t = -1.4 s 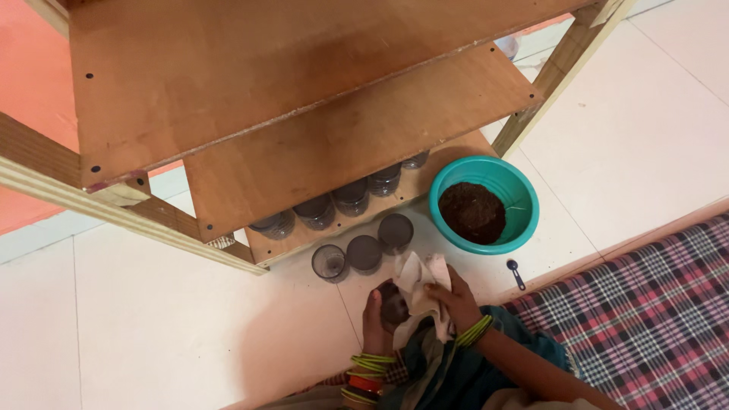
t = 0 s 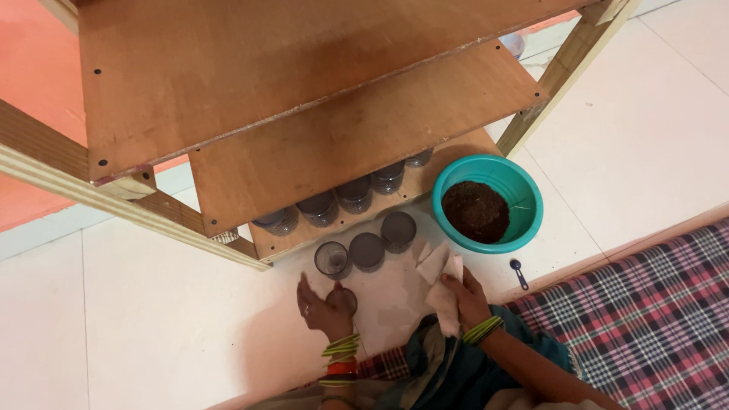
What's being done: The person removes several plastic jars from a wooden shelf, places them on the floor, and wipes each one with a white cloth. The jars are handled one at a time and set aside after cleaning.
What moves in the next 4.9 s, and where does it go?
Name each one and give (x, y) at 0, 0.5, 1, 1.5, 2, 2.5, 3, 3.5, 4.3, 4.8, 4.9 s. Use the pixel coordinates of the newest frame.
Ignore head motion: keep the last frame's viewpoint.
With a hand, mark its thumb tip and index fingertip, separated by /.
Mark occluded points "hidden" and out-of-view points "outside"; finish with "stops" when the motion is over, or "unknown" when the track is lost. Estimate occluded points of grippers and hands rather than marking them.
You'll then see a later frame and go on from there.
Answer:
white cloth: (441, 285) (436, 286) (412, 268) (398, 295) (440, 313) (411, 297) (442, 313) (439, 304) (442, 312) stops
round grey plastic lid: (343, 302) (345, 327) stops
smoky textured plastic jar: (333, 260) (319, 279) (379, 282) (379, 299) (406, 316) (390, 299) (403, 311) (401, 302) (304, 270) stops
left hand: (339, 284)/(305, 275) (335, 288)/(326, 287) (375, 300)/(367, 299) (380, 310)/(372, 290) (386, 331)/(379, 319) (402, 306)/(383, 277) (403, 331)/(388, 280) (412, 320)/(387, 281) (328, 274)/(285, 270) (367, 265)/(329, 245) (383, 268)/(351, 239)
right hand: (447, 277)/(443, 263) (444, 285)/(443, 261) (429, 290)/(421, 271) (398, 323)/(383, 306) (428, 334)/(405, 278) (408, 323)/(397, 288) (424, 335)/(409, 280) (420, 316)/(416, 270) (439, 288)/(430, 277) stops

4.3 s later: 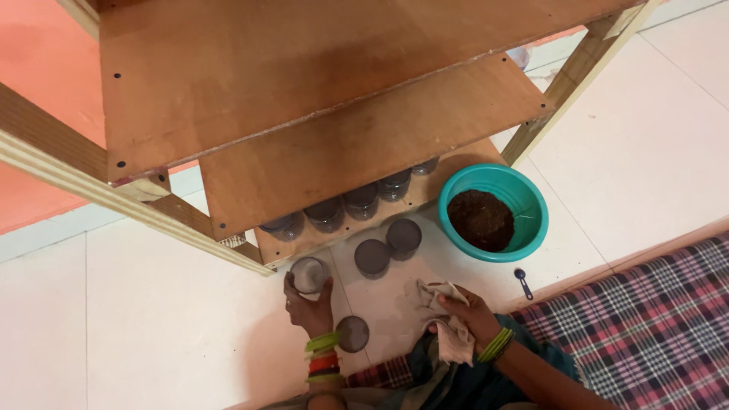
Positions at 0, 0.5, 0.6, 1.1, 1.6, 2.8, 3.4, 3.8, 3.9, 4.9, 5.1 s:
white cloth: (447, 321) (450, 322) (451, 324) (446, 333) (447, 333) (442, 307) (457, 327) (435, 313) (431, 309) (442, 304) (457, 332)
smoky textured plastic jar: (372, 262) (372, 262) (372, 262) (370, 267) (364, 274) (422, 309) (421, 320) (417, 313) (414, 313) (412, 310) (425, 303)
round grey plastic lid: (371, 256) (371, 256) (371, 256) (371, 260) (364, 266) (405, 295) (403, 304) (399, 299) (398, 302) (387, 295) (399, 301)
left hand: (331, 281)/(288, 276) (371, 273)/(334, 251) (388, 276)/(356, 246) (384, 280)/(361, 266) (382, 277)/(345, 255) (418, 310)/(411, 278) (413, 318)/(411, 284) (417, 311)/(406, 277) (412, 315)/(404, 280) (402, 303)/(391, 275) (416, 315)/(399, 281)
right hand: (443, 297)/(434, 286) (445, 297)/(436, 286) (444, 300)/(434, 289) (436, 313)/(426, 305) (431, 312)/(424, 300) (426, 335)/(430, 277) (438, 339)/(428, 283) (426, 343)/(418, 299) (426, 344)/(418, 296) (434, 342)/(433, 288) (446, 307)/(444, 280)

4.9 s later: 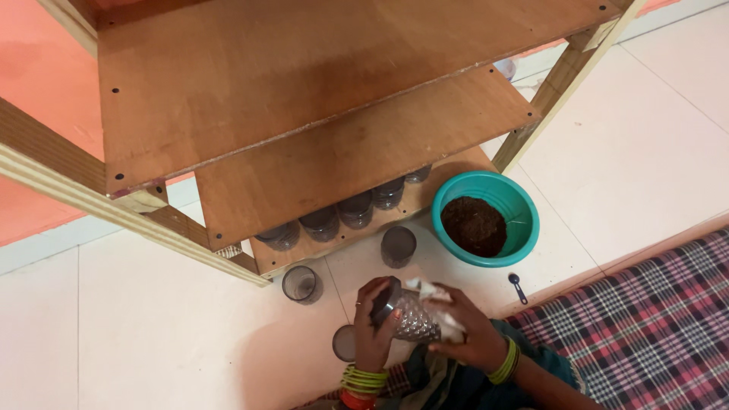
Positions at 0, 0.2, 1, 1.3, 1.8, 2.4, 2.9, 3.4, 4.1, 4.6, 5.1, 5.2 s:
white cloth: (440, 310) (454, 337) (442, 321) (443, 318) (453, 319) (446, 312) (428, 315) (433, 332) (430, 327) (453, 351) (436, 331) (434, 334)
smoky textured plastic jar: (410, 315) (423, 309) (427, 321) (420, 323) (426, 315) (415, 314) (414, 315) (410, 324) (409, 321) (413, 313) (413, 321) (411, 324)
round grey plastic lid: (385, 302) (396, 308) (416, 309) (391, 292) (344, 294) stops
left hand: (400, 309)/(389, 282) (413, 321)/(396, 287) (432, 319)/(417, 289) (392, 295)/(393, 287) (349, 303)/(329, 308) (384, 298)/(417, 293) (398, 303)/(400, 287) (387, 296)/(406, 298) (379, 292)/(399, 293) (394, 301)/(391, 287) (386, 296)/(397, 292) (386, 297)/(400, 298)
right hand: (432, 347)/(430, 294) (443, 313)/(440, 286) (423, 352)/(430, 289) (425, 348)/(431, 295) (429, 336)/(437, 286) (429, 339)/(431, 289) (430, 340)/(424, 320) (430, 356)/(429, 343) (439, 353)/(429, 343) (437, 335)/(429, 321) (444, 351)/(435, 342) (443, 355)/(430, 344)

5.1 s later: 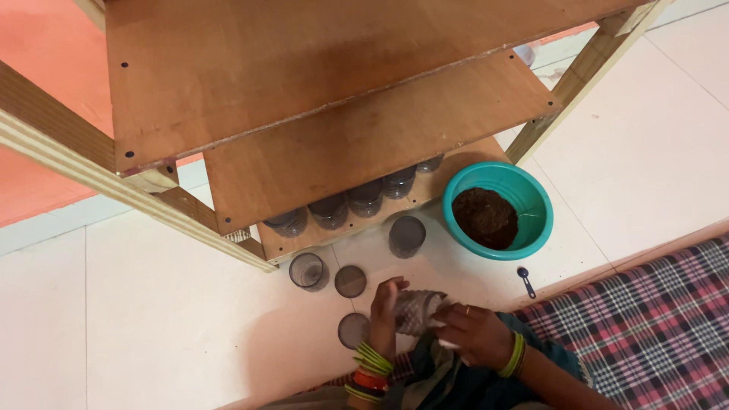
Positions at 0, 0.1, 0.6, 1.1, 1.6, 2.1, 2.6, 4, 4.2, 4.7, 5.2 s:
white cloth: (442, 322) (440, 325) (459, 346) (460, 341) (469, 329) (467, 341) (464, 340) (419, 294) (403, 291) (427, 322) (404, 312)
smoky textured plastic jar: (419, 312) (417, 315) (419, 309) (420, 309) (418, 298) (365, 245) stops
smoky textured plastic jar: (407, 238) (407, 238) (407, 238) (407, 238) (407, 238) (407, 238) (407, 238) (406, 317) (394, 311) (398, 317) (395, 317)
round grey plastic lid: (408, 232) (408, 232) (408, 232) (408, 232) (408, 232) (408, 232) (408, 232) (387, 309) (375, 301) (378, 307) (373, 308)
left hand: (393, 286)/(403, 282) (392, 286)/(406, 288) (406, 294)/(403, 280) (414, 296)/(409, 278) (435, 319)/(413, 273) (378, 256)/(350, 234) (420, 252)/(404, 214) (406, 325)/(391, 283) (400, 312)/(375, 273) (389, 333)/(380, 283) (390, 312)/(369, 279)
right hand: (449, 342)/(440, 333) (448, 346)/(435, 335) (439, 341)/(444, 330) (441, 335)/(442, 321) (454, 317)/(448, 303) (450, 340)/(442, 328) (453, 343)/(445, 331) (412, 297)/(395, 271) (404, 315)/(385, 278) (401, 343)/(391, 276) (399, 346)/(386, 283)

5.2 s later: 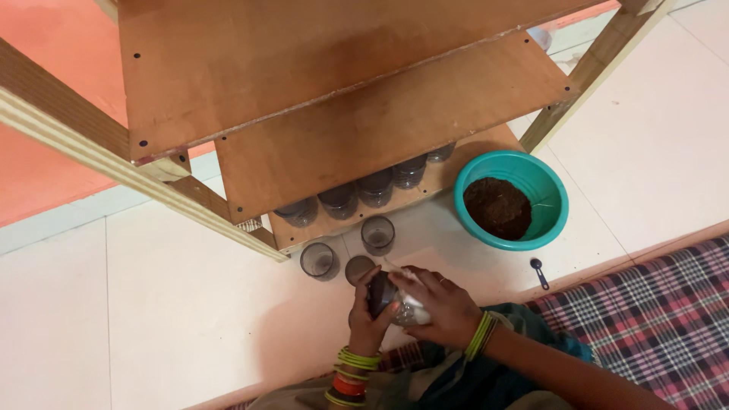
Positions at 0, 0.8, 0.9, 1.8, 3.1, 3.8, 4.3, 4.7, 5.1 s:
white cloth: (412, 301) (418, 303) (422, 303) (445, 313) (430, 312) (420, 317) (421, 305) (439, 335) (422, 322)
smoky textured plastic jar: (403, 305) (404, 304) (404, 307) (407, 304) (418, 298) (394, 306) (388, 303) (394, 303) (395, 303)
round grey plastic lid: (382, 296) (381, 298) (380, 300) (383, 292) (407, 296) (359, 281) (340, 279) (343, 285) (350, 278)
left hand: (399, 301)/(378, 268) (400, 309)/(378, 267) (398, 318)/(383, 272) (392, 311)/(381, 271) (425, 322)/(401, 269) (362, 281)/(381, 278) (349, 282)/(367, 267) (354, 285)/(371, 273) (359, 281)/(374, 270)
right hand: (408, 334)/(394, 272) (407, 329)/(394, 274) (410, 335)/(396, 274) (418, 314)/(410, 268) (432, 327)/(421, 302) (429, 330)/(417, 321) (426, 333)/(420, 326) (416, 335)/(417, 323) (427, 331)/(418, 322)

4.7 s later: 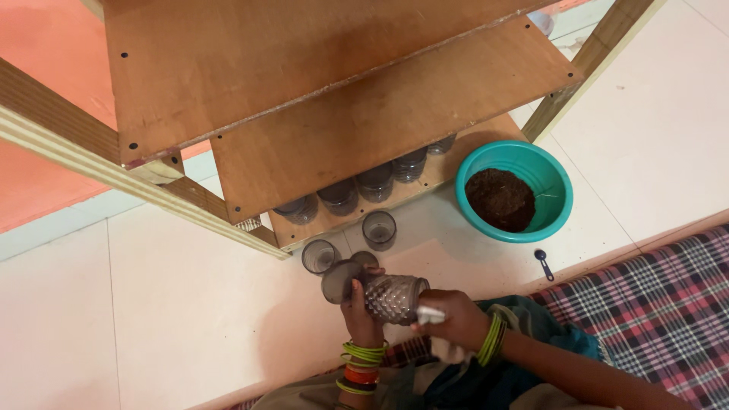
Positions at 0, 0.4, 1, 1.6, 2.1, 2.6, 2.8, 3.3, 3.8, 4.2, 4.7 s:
white cloth: (440, 330) (423, 317) (424, 310) (428, 306) (435, 269) (432, 220) (431, 243) (429, 310) (442, 319) (447, 291) (457, 296)
smoky textured plastic jar: (394, 298) (395, 298) (397, 295) (399, 292) (431, 256) (419, 223) stops
round grey plastic lid: (343, 281) (350, 274) (352, 273) (356, 273) (388, 277) (389, 287) (395, 283) (403, 275) (403, 275) (403, 275) hidden
smoky plastic jar with lid: (338, 197) (338, 197) (338, 197) (338, 197) (338, 197) (338, 197) (338, 197) (338, 197) (343, 195) (359, 251) (421, 291)
left hand: (354, 281)/(371, 269) (359, 277)/(374, 266) (356, 277)/(376, 267) (363, 279)/(373, 269) (390, 289)/(396, 293) (391, 296)/(391, 297) (400, 292)/(396, 285) (360, 249)/(333, 235) (362, 194)/(315, 182) (377, 261)/(344, 239) (418, 299)/(399, 268)
right hand: (417, 330)/(417, 318) (428, 326)/(418, 318) (423, 324)/(422, 312) (426, 321)/(421, 306) (436, 283)/(430, 269) (426, 237)/(417, 226) (426, 263)/(413, 247) (437, 327)/(417, 311) (455, 340)/(429, 323) (444, 303)/(433, 276) (442, 286)/(431, 255)

